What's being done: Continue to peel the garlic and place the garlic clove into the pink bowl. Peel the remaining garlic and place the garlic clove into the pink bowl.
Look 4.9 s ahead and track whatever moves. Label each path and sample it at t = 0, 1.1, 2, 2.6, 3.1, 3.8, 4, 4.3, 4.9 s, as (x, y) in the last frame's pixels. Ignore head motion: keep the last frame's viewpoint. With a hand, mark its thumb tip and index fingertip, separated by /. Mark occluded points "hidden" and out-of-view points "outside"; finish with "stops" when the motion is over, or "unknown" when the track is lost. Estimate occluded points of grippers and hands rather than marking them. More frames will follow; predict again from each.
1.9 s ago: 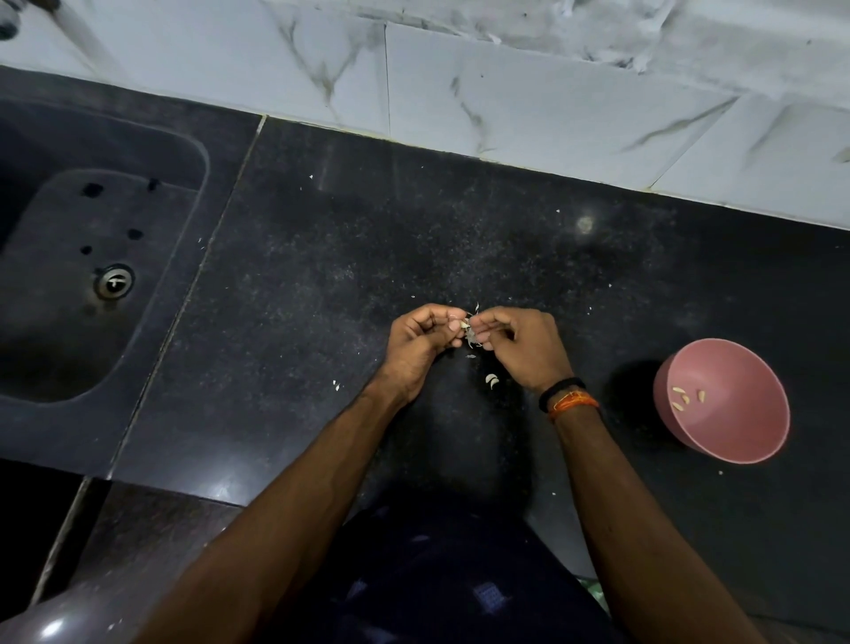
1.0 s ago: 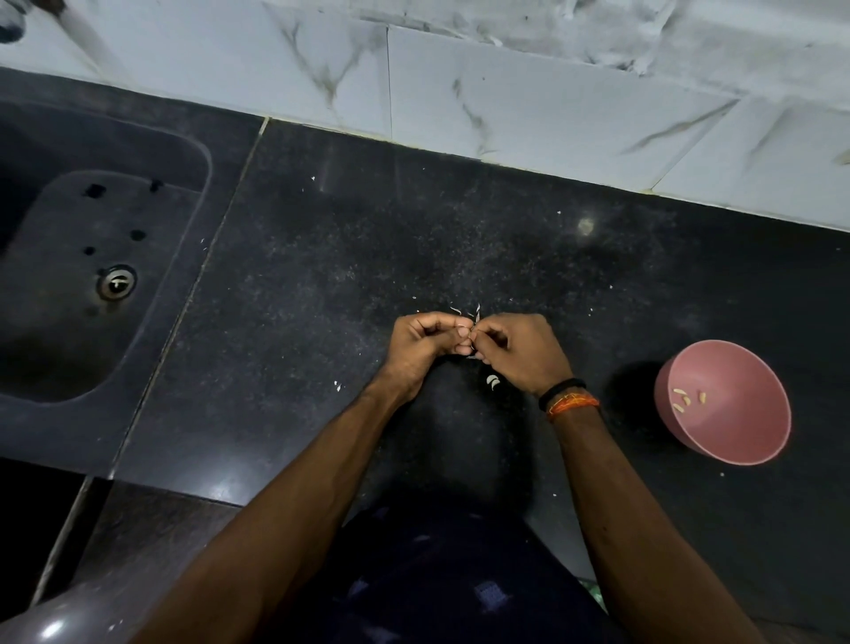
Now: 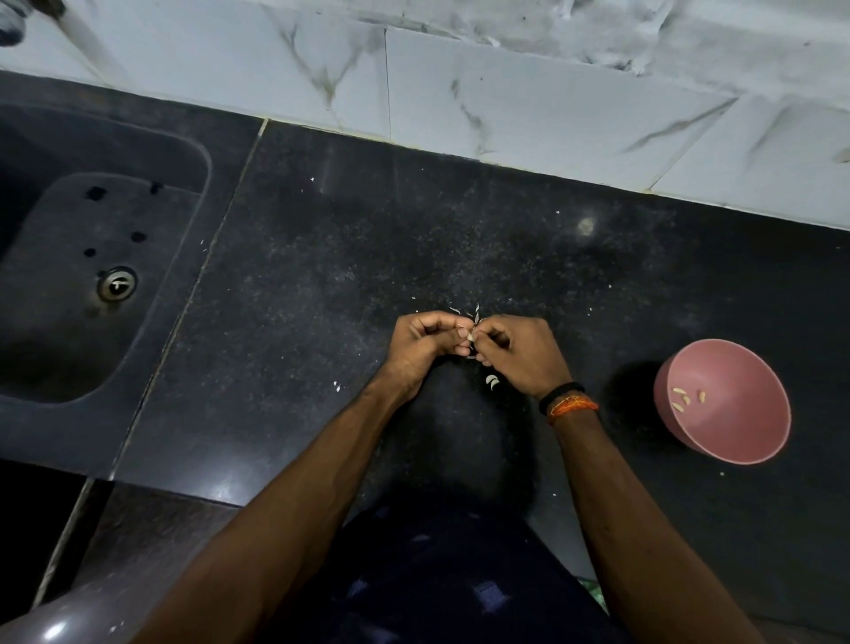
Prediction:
small garlic clove: (470, 336) (471, 333) (470, 333) (463, 330) (462, 329) (478, 323) (502, 314) (537, 315) (604, 330)
left hand: (464, 336)/(469, 327) (464, 337)/(466, 319) (462, 339)/(466, 318) (458, 336)/(459, 314) (458, 336)/(457, 312) (471, 328)/(470, 315) (476, 308)/(480, 304) (515, 327)/(508, 299) (589, 318)/(597, 312)
right hand: (477, 337)/(472, 345) (481, 331)/(478, 338) (482, 331)/(477, 336) (479, 335)/(483, 334) (491, 338)/(476, 331) (482, 327)/(477, 316) (512, 313)/(502, 309) (542, 314)/(531, 311) (624, 330)/(617, 327)

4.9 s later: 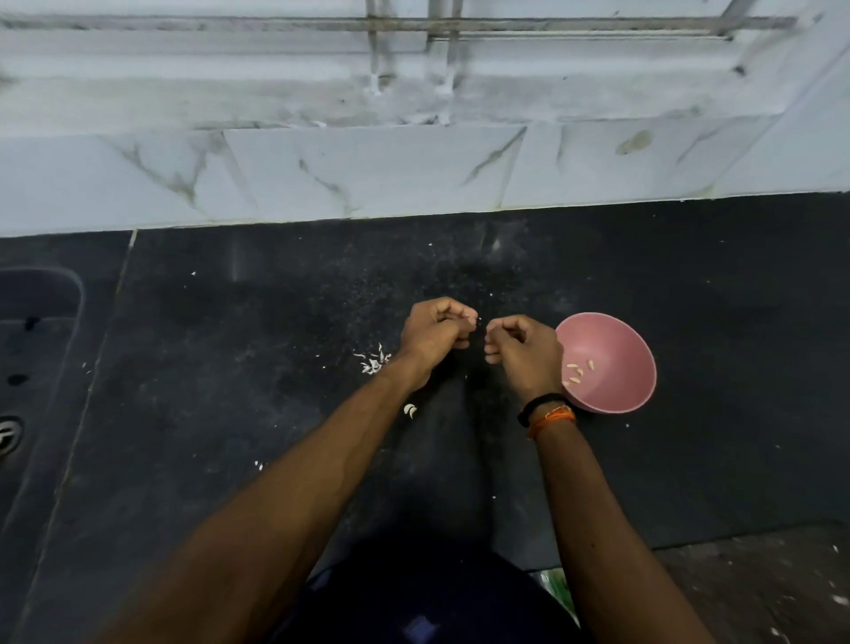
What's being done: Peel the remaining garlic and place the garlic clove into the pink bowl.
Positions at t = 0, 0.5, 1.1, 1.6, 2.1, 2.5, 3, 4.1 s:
small garlic clove: (489, 333) (567, 360) (581, 366) stops
small garlic clove: (408, 409) (408, 409) (408, 409) (406, 403) (403, 396) (404, 396) (384, 368) (377, 373)
left hand: (473, 327)/(477, 320) (549, 334)/(547, 332) (421, 317)/(422, 321) (372, 375)/(376, 366) (369, 374)/(373, 364) (365, 375)/(370, 365) (380, 383)/(376, 367) (379, 379)/(379, 372)
right hand: (503, 328)/(496, 328) (576, 365)/(574, 356) (487, 331)/(482, 327) (411, 410)/(399, 406) (405, 389)/(405, 396) (410, 401)/(402, 397) (392, 373)/(386, 372) (384, 372)/(376, 374)

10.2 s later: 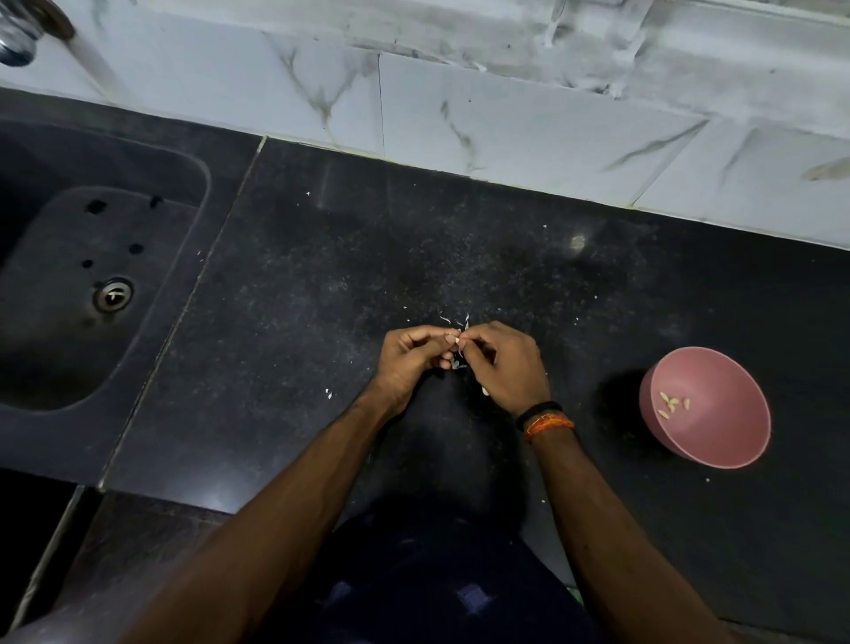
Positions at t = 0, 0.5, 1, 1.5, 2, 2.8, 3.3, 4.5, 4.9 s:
right hand: (466, 341)/(461, 339) (464, 347)/(458, 347) (464, 350)/(461, 352) (465, 353)/(464, 356) (463, 348)/(460, 350) (464, 350)/(459, 345) (462, 354)/(461, 353) (461, 351)/(460, 352) (466, 347)/(466, 347)

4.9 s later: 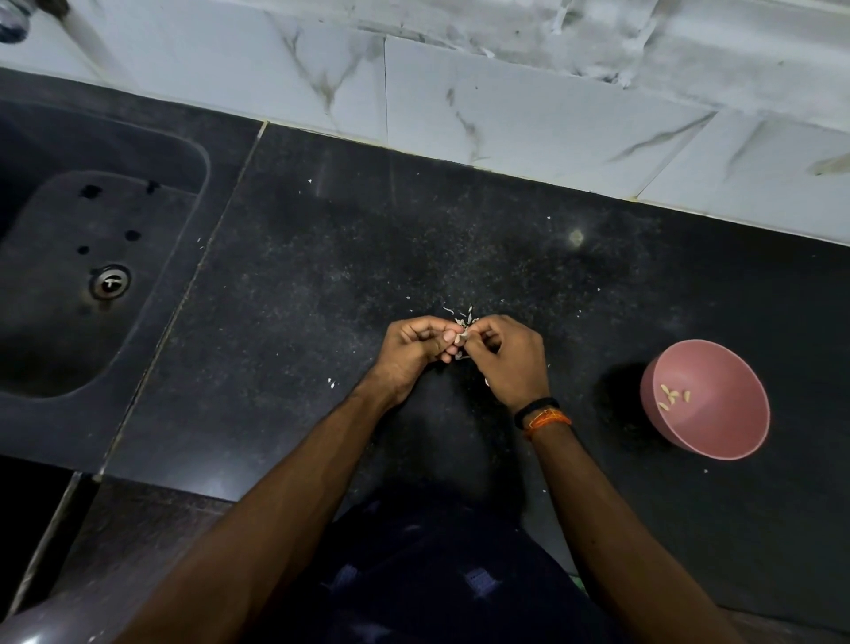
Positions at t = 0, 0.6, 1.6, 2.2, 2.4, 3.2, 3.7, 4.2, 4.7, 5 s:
right hand: (470, 337)/(469, 338) (474, 346)/(466, 339) (469, 334)/(466, 336) (469, 339)/(469, 340) (472, 337)/(472, 339) (469, 335)/(463, 329) (464, 337)/(468, 336) (480, 338)/(473, 334) (462, 335)/(460, 319) (464, 334)/(463, 324)

